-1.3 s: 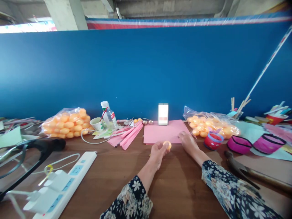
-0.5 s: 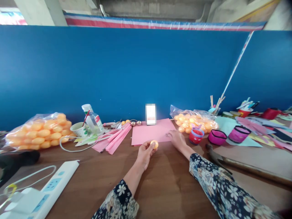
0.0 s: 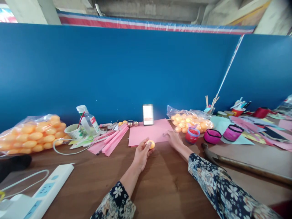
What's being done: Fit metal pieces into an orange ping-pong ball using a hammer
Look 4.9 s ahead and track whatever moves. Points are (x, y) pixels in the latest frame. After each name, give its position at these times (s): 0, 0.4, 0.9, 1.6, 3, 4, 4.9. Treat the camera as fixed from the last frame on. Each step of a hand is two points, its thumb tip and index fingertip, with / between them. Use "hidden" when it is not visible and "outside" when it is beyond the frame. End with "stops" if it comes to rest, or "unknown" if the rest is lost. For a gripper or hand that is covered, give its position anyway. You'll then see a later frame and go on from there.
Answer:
right hand: (167, 135)/(164, 135) (168, 134)/(165, 133) (154, 145)/(153, 145) stops

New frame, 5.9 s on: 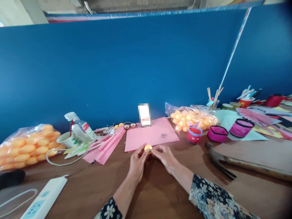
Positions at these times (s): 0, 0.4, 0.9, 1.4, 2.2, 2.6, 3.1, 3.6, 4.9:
orange ping-pong ball: (148, 149) (148, 149) (147, 149) (148, 149) (147, 151) (147, 150) (147, 151) (152, 155) (149, 152)
left hand: (148, 150)/(146, 144) (147, 149)/(146, 143) (147, 149)/(147, 143) (145, 148)/(148, 144) (147, 150)/(146, 143) (147, 149)/(148, 144) (149, 150)/(148, 145) (156, 157)/(153, 148) (152, 153)/(149, 146)
right hand: (152, 150)/(152, 152) (151, 149)/(152, 150) (151, 150)/(151, 151) (150, 152)/(150, 146) (149, 155)/(149, 148) (150, 154)/(149, 147) (162, 145)/(157, 139) (167, 140)/(163, 137) (153, 147)/(152, 150)

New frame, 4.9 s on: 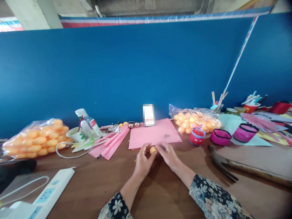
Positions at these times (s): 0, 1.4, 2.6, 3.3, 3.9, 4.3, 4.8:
left hand: (155, 152)/(152, 144) (151, 148)/(150, 143) stops

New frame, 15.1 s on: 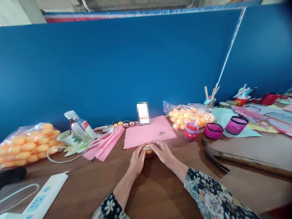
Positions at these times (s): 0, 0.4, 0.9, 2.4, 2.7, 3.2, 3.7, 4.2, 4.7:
right hand: (151, 145)/(149, 145) (150, 146)/(149, 145) (149, 147)/(148, 145) (149, 152)/(148, 143) (149, 152)/(148, 145) (151, 151)/(149, 145) stops

